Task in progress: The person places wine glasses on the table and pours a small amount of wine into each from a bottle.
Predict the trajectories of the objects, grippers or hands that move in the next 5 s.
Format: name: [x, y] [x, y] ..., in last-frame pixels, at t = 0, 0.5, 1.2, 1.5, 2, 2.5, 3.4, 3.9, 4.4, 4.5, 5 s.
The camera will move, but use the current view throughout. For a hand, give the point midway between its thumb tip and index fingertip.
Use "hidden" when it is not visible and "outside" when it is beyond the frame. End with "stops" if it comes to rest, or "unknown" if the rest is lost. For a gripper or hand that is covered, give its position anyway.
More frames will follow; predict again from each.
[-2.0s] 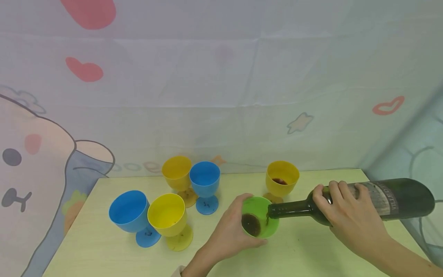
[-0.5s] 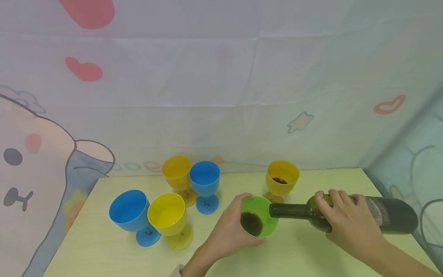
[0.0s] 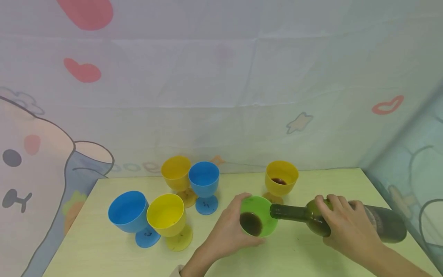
dark green wine bottle: [346, 219] [337, 210] [339, 212] [342, 212] [354, 214] [359, 217] stops
green plastic goblet: [256, 220] [252, 219] [258, 218] [263, 217] [278, 216] [288, 217] [293, 213] stops
left hand: [255, 211] [251, 206] [256, 205] [260, 204] [275, 202] [285, 204] [291, 198] [280, 200] [242, 191] [236, 191] [217, 191]
right hand: [316, 213] [319, 203] [328, 197] [332, 197] [350, 197] [355, 202] stops

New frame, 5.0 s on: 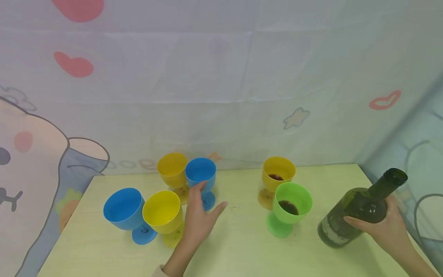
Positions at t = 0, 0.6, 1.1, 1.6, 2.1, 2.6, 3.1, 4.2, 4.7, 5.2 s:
dark green wine bottle: [356, 212] [357, 213] [357, 213] [357, 213] [356, 213] [356, 212] [356, 213] [353, 210] [344, 202] [345, 200]
blue plastic goblet: [201, 182] [201, 182] [201, 182] [201, 182] [203, 182] [214, 186] [231, 189] [241, 202] [246, 205] [250, 207]
left hand: [214, 188] [203, 184] [201, 177] [201, 173] [202, 171] [213, 174] [228, 177] [241, 192] [245, 196] [249, 198]
right hand: [351, 200] [350, 198] [351, 199] [353, 200] [352, 200] [352, 199] [350, 198] [345, 198] [332, 196] [324, 195]

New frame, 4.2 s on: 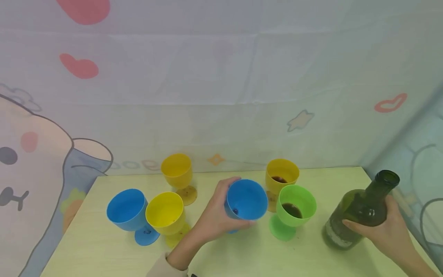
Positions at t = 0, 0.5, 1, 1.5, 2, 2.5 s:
dark green wine bottle: [357, 214] [348, 205] [350, 203] [351, 206] [354, 203] [355, 199]
blue plastic goblet: [244, 204] [250, 207] [254, 209] [257, 211] stops
left hand: [244, 194] [249, 198] [252, 200] [256, 202] stops
right hand: [350, 201] [336, 199] [329, 198] [319, 202] [318, 198] [315, 195]

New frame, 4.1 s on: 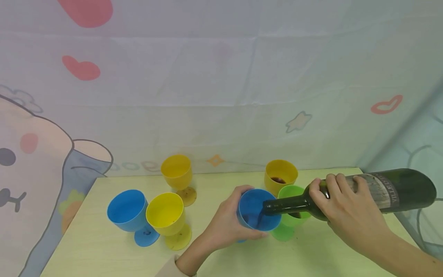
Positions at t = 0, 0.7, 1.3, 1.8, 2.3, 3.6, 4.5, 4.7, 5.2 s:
dark green wine bottle: [357, 195] [357, 195] [357, 195] [357, 195] [358, 195] [356, 202] [342, 208] [339, 208] [340, 216]
blue plastic goblet: [258, 213] [258, 213] [258, 214] [258, 213] [258, 214] [256, 213] [248, 204] [245, 202] [242, 194]
left hand: [256, 206] [257, 206] [257, 206] [257, 206] [256, 206] [255, 205] [247, 191] [244, 188] [241, 180]
right hand: [315, 189] [316, 189] [317, 188] [317, 188] [317, 188] [318, 196] [320, 202] [321, 200] [326, 200]

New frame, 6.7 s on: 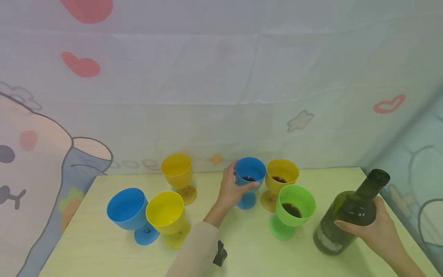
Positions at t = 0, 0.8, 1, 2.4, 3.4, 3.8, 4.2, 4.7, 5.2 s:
yellow plastic goblet: [168, 218] [168, 218] [168, 218] [168, 218] [169, 218] [170, 217] [174, 215] [175, 215] [179, 214]
left hand: [244, 168] [235, 174] [232, 174] [167, 196] [168, 201] [170, 199] [173, 198] [172, 200] [178, 198]

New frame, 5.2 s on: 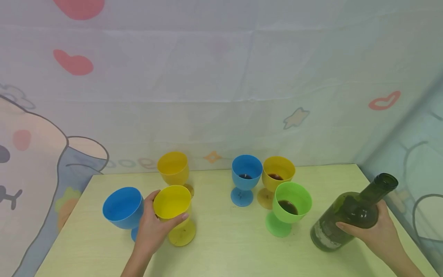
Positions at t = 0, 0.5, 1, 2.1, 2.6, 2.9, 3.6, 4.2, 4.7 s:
dark green wine bottle: [348, 217] [349, 217] [348, 217] [342, 215] [341, 209] [337, 200] [341, 206] [349, 203] [353, 202]
yellow plastic goblet: [175, 212] [191, 209] [211, 209] [242, 210] [245, 210] [247, 209] [252, 208] stops
left hand: [174, 196] [191, 193] [211, 195] [240, 199] [243, 199] [245, 197] [251, 197] stops
right hand: [341, 201] [341, 201] [341, 201] [335, 203] [328, 198] [325, 196] [314, 201] [317, 197] [317, 194]

